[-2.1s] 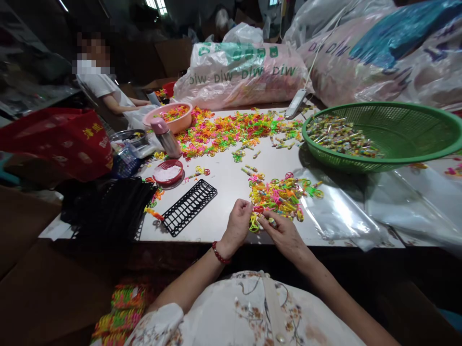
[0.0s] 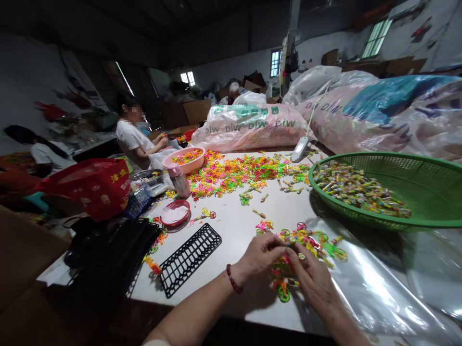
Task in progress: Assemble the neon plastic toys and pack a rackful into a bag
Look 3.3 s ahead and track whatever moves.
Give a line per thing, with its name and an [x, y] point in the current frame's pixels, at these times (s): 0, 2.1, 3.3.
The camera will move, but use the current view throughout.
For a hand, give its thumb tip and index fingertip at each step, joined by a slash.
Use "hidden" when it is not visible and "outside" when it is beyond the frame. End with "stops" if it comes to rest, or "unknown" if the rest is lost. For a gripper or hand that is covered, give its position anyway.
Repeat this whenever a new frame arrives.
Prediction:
small glue tube: [297, 254] [300, 304] [295, 288]
neon green and yellow toy bike: hidden [249, 215] [271, 276]
left hand: [284, 248]/[286, 251] [244, 213]/[246, 211] [266, 249]/[264, 255]
right hand: [288, 251]/[285, 244] [287, 299]/[281, 294] [278, 281]/[273, 278]

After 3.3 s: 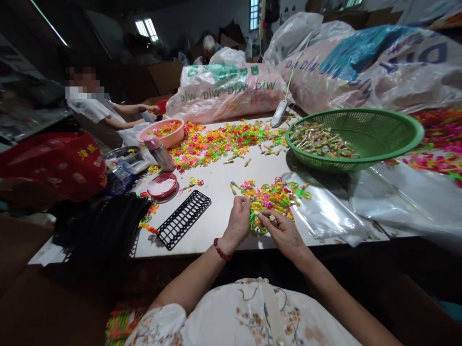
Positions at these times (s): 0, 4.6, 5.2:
left hand: [250, 197]/[248, 203] [218, 174]/[214, 169] [222, 174]/[213, 169]
right hand: [259, 215]/[255, 216] [183, 197]/[184, 197] [171, 208]/[159, 206]

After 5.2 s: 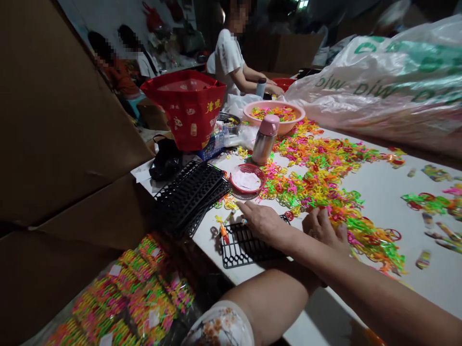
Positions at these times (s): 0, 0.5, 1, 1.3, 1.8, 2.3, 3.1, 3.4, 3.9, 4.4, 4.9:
small glue tube: hidden [378, 237] outside outside outside outside outside outside outside outside outside
yellow toy bike with green wheel: hidden hidden [354, 246] [370, 254] outside outside outside outside outside outside hidden
left hand: [346, 228]/[329, 208] [348, 234]/[350, 224] [375, 251]/[350, 216] [385, 260]/[360, 232] outside outside/[345, 319] outside outside outside [385, 340]/[375, 339] [338, 228]/[331, 230]
right hand: [249, 218]/[236, 205] [352, 233]/[346, 226] outside outside outside outside outside outside outside outside outside

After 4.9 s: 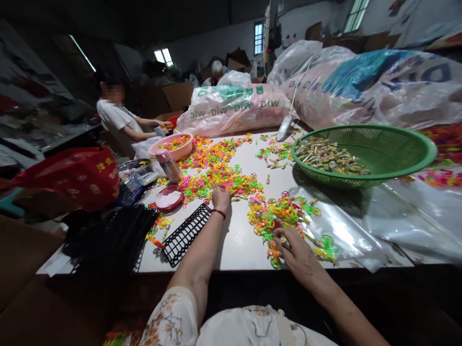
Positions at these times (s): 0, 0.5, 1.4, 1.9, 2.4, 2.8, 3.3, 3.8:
small glue tube: [283, 241] [261, 261] [275, 223] [264, 231] [268, 236] [262, 243] [261, 240] [262, 246]
yellow toy bike with pink wheel: hidden hidden [227, 189] [230, 216] [243, 238] [245, 240] [242, 238] [244, 242]
heap of neon toy bikes: [280, 217] [280, 217] [281, 199] stops
left hand: [229, 190]/[226, 193] [228, 197]/[230, 194] [231, 195]/[225, 191] [231, 214]/[227, 215] [242, 241]/[242, 238] [245, 236]/[240, 234] [240, 230]/[236, 232] [242, 229]/[240, 234]
right hand: [276, 238]/[273, 236] [256, 260]/[252, 261] [269, 222]/[268, 218] [253, 227]/[249, 231] [256, 235]/[257, 234] [251, 243]/[252, 242] [253, 240]/[251, 236] [252, 247]/[249, 241]

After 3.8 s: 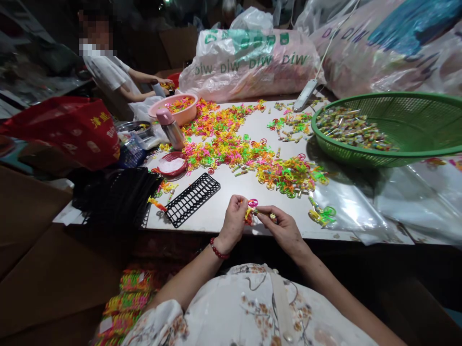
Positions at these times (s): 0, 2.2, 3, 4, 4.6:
small glue tube: [269, 215] [266, 211] [277, 203] [261, 211] [260, 214]
pink and yellow toy bike: hidden [233, 185] [249, 203] [241, 210] [250, 210]
green plastic toy piece: hidden hidden [264, 202] [247, 193] [247, 193]
left hand: [250, 198]/[246, 202] [232, 181]/[230, 180] [252, 198]/[248, 202] [239, 194]/[240, 205] [248, 198]/[247, 206]
right hand: [258, 215]/[255, 210] [260, 213]/[256, 206] [269, 203]/[267, 201] [256, 211]/[252, 210] [257, 211]/[253, 218]

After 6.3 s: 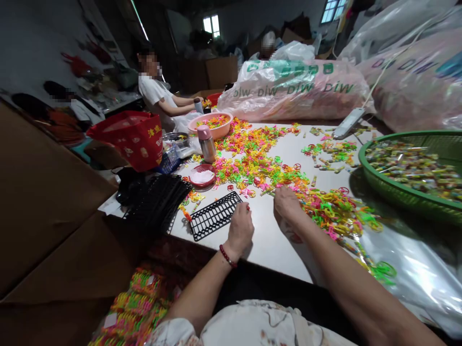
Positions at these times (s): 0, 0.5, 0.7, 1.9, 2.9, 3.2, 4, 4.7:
small green-ended glue tube: hidden [273, 197] [279, 213] [286, 238] [313, 245] [308, 243] [296, 252] [290, 263]
toy bike with yellow and pink wheels: hidden hidden hidden [262, 210] [273, 234] [282, 239] [279, 243] [280, 244]
left hand: [248, 212]/[252, 206] [215, 197]/[218, 189] [209, 193]/[212, 187] [257, 202]/[260, 201] [278, 241]/[276, 229] [286, 246]/[279, 231] [281, 226]/[277, 233] [278, 231]/[276, 240]
right hand: [279, 197]/[276, 195] [277, 203]/[273, 203] [271, 214]/[274, 216] [278, 237]/[278, 242] [301, 243]/[300, 244] [295, 239]/[294, 240] [287, 249]/[280, 248] [284, 258]/[281, 264]

